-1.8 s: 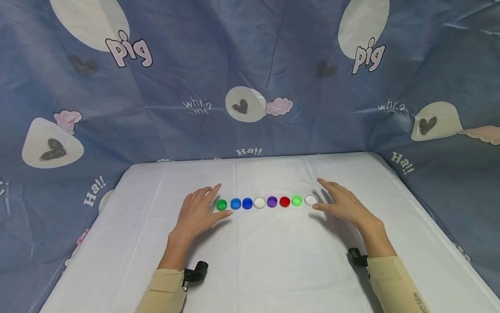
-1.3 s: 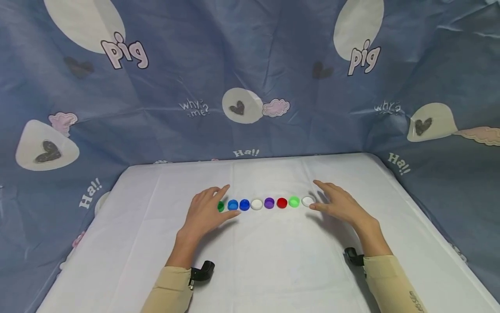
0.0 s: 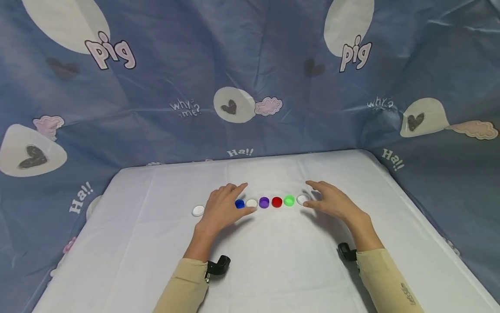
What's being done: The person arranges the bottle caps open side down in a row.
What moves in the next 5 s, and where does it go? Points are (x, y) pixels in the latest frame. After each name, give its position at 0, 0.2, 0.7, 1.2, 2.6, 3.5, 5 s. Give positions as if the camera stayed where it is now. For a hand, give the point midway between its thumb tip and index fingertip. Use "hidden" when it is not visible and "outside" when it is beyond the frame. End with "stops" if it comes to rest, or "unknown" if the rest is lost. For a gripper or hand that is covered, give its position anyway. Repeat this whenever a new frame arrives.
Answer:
left hand: (246, 196) (250, 196) (261, 196) (272, 197) (296, 197) (296, 199) (299, 194)

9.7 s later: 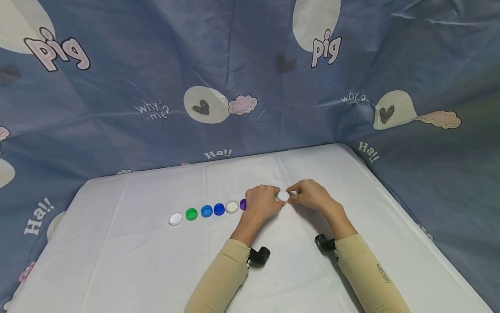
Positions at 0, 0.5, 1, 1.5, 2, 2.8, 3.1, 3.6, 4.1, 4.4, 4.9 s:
left hand: (277, 198) (275, 196) (269, 197) (262, 202) (264, 199) (265, 193) (266, 194) (264, 192) (265, 193) (266, 196) (268, 192)
right hand: (282, 196) (279, 193) (273, 195) (266, 198) (265, 198) (268, 194) stops

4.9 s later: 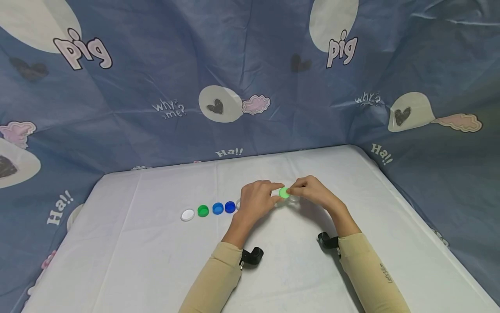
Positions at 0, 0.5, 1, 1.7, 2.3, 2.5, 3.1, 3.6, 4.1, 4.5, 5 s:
left hand: (279, 192) (278, 193) (276, 190) (275, 194) (276, 199) (276, 200) (275, 201) (273, 198) (263, 200) (261, 202) (261, 204)
right hand: (282, 193) (281, 194) (279, 191) (278, 193) (279, 197) (278, 198) (278, 198) (277, 197) (271, 198) (266, 200) (265, 203)

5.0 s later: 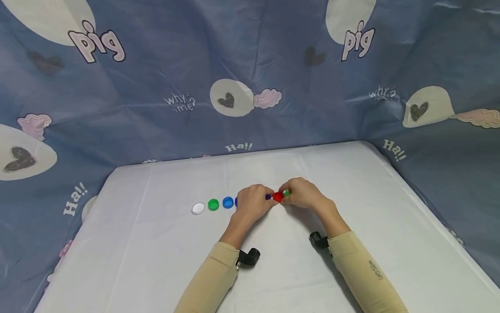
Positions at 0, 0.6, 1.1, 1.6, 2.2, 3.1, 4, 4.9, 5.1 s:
red bottle cap: (278, 197) (278, 193) (278, 191) (277, 187) (279, 190) (280, 189) (278, 188) (277, 191) (277, 193)
left hand: (271, 200) (273, 195) (272, 193) (271, 191) (271, 194) (273, 189) (273, 189) (273, 192) (273, 194)
right hand: (275, 198) (275, 195) (276, 193) (276, 187) (277, 190) (278, 190) (277, 189) (276, 193) (276, 193)

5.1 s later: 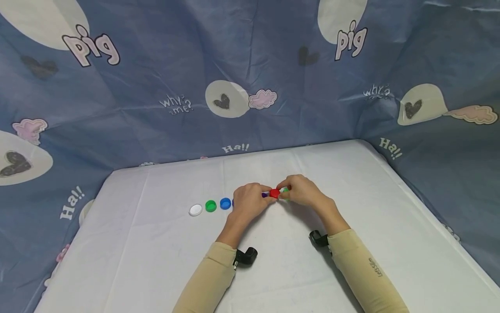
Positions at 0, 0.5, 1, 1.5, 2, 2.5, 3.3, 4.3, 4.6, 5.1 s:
purple bottle cap: (264, 195) (264, 195) (264, 195) (264, 195) (264, 195) (261, 198) (261, 194) (262, 189) stops
left hand: (270, 194) (270, 198) (269, 197) (268, 195) (263, 196) (256, 198) (256, 195) (257, 190) stops
right hand: (272, 194) (273, 196) (273, 197) (270, 196) (266, 197) (259, 200) (258, 195) (259, 190) stops

